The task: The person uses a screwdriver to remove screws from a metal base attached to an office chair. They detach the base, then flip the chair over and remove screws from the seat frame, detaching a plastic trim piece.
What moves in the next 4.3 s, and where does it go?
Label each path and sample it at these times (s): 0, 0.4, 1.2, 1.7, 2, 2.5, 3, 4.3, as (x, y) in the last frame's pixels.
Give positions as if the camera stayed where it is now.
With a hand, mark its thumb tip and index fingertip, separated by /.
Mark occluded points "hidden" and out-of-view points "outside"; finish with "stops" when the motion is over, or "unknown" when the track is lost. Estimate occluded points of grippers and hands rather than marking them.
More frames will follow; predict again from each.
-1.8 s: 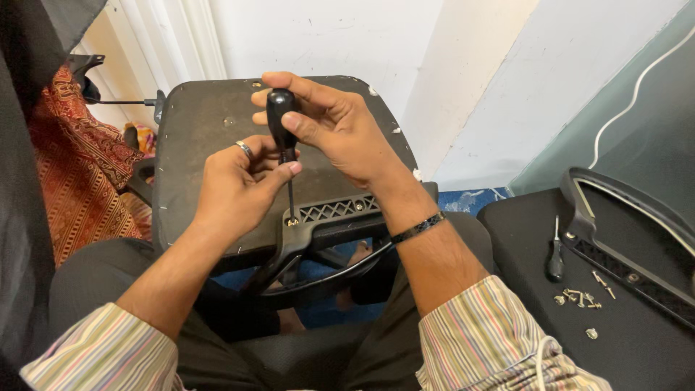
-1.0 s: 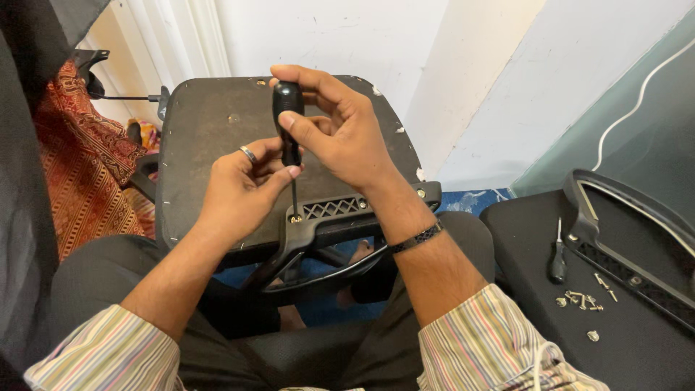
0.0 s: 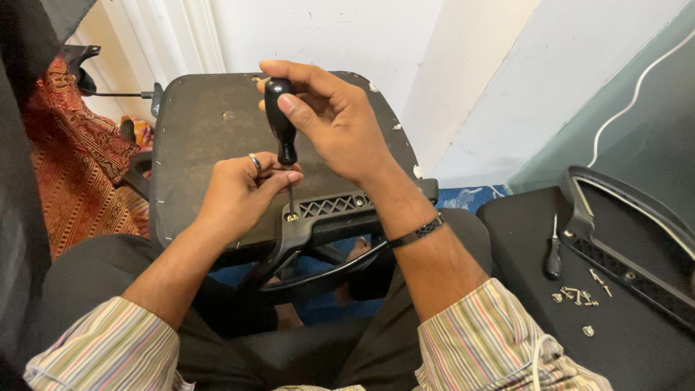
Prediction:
left hand: (292, 175)/(296, 171) (292, 169)/(294, 149) (299, 161)/(283, 135) (299, 161)/(288, 139) (300, 166)/(291, 139) (300, 165)/(294, 134) (302, 160)/(294, 121) (308, 161)/(293, 139)
right hand: (281, 104)/(270, 68) (275, 113)/(274, 73) (276, 115)/(272, 67) (280, 108)/(277, 74) (281, 110)/(275, 75) (289, 107)/(285, 79) stops

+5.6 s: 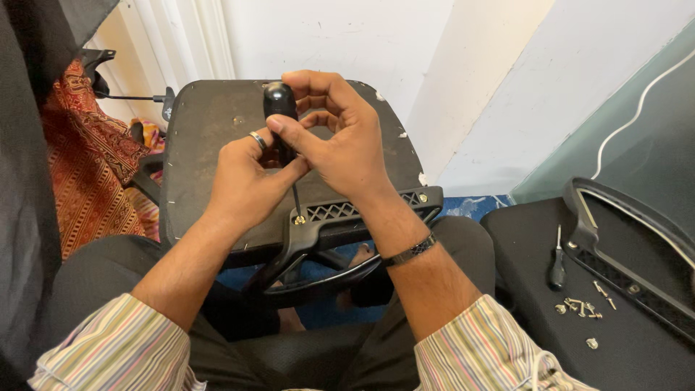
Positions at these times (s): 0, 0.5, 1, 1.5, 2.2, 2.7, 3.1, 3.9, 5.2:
large black-handled screwdriver: (287, 151) (303, 149) (304, 147) (307, 149) (219, 184) (225, 193) (226, 196) (230, 198) (261, 203)
left hand: (306, 160)/(300, 150) (311, 163)/(310, 137) (313, 166)/(303, 141) (317, 169)/(302, 144) (224, 186)/(233, 183) (231, 195)/(241, 193) (234, 196)/(241, 196) (240, 195)/(245, 201) (269, 213)/(264, 224)
right hand: (279, 121)/(288, 78) (306, 100)/(300, 70) (308, 97)/(305, 64) (303, 98)/(302, 68) (287, 217)/(307, 207) (294, 222)/(296, 212) (297, 223)/(290, 215) (297, 220)/(290, 203) (295, 222)/(287, 217)

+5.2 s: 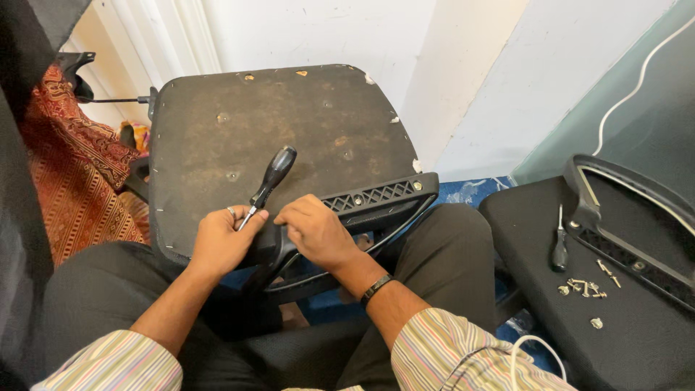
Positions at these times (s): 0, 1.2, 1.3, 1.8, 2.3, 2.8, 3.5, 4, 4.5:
large black-handled screwdriver: (255, 204) (252, 205) (252, 205) (253, 204) (251, 199) (255, 189) (250, 188) (274, 181) (398, 167)
silver screw: hidden (288, 224) (291, 220) (290, 223) (288, 222) (287, 221) (290, 224) (321, 183) (446, 199)
left hand: (263, 214)/(260, 226) (270, 217)/(252, 236) (270, 217)/(251, 237) (271, 214)/(253, 234) (272, 211)/(251, 228) (272, 189)/(265, 211) (264, 188)/(265, 210) (297, 189)/(279, 208) (412, 184)/(410, 193)
right hand: (291, 224)/(281, 219) (291, 231)/(282, 219) (286, 225)/(286, 212) (290, 222)/(281, 215) (284, 227)/(281, 210) (282, 228)/(284, 214) (298, 218)/(291, 213) (322, 185)/(322, 176) (428, 189)/(432, 186)

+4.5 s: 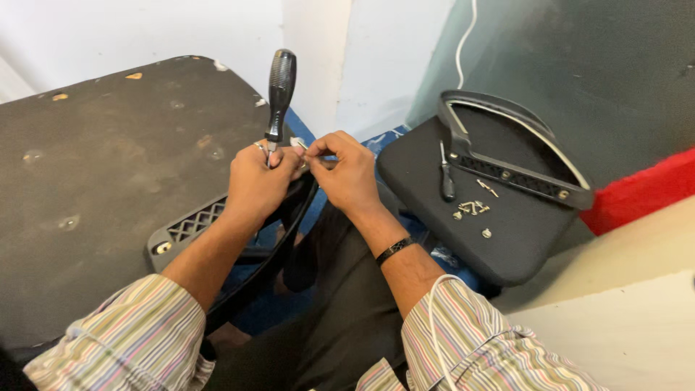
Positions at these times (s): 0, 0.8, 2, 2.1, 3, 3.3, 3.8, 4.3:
large black-handled screwdriver: (273, 139) (390, 157) (196, 113) (193, 114) (195, 129) (192, 131) (186, 131) (185, 135)
silver screw: (305, 159) hidden (426, 210) stops
left hand: (292, 153)/(294, 162) (403, 175)/(390, 188) (212, 228)/(200, 190) (209, 235)/(201, 201) (203, 237)/(199, 201) (203, 230)/(195, 199) (205, 137)/(205, 118) (209, 141)/(191, 124)
right hand: (310, 154)/(312, 149) (457, 201)/(459, 197) (175, 79)/(195, 12) (168, 80)/(187, 12) (164, 98)/(178, 35) (181, 103)/(155, 26) (162, 79)/(140, 42) (159, 78)/(140, 53)

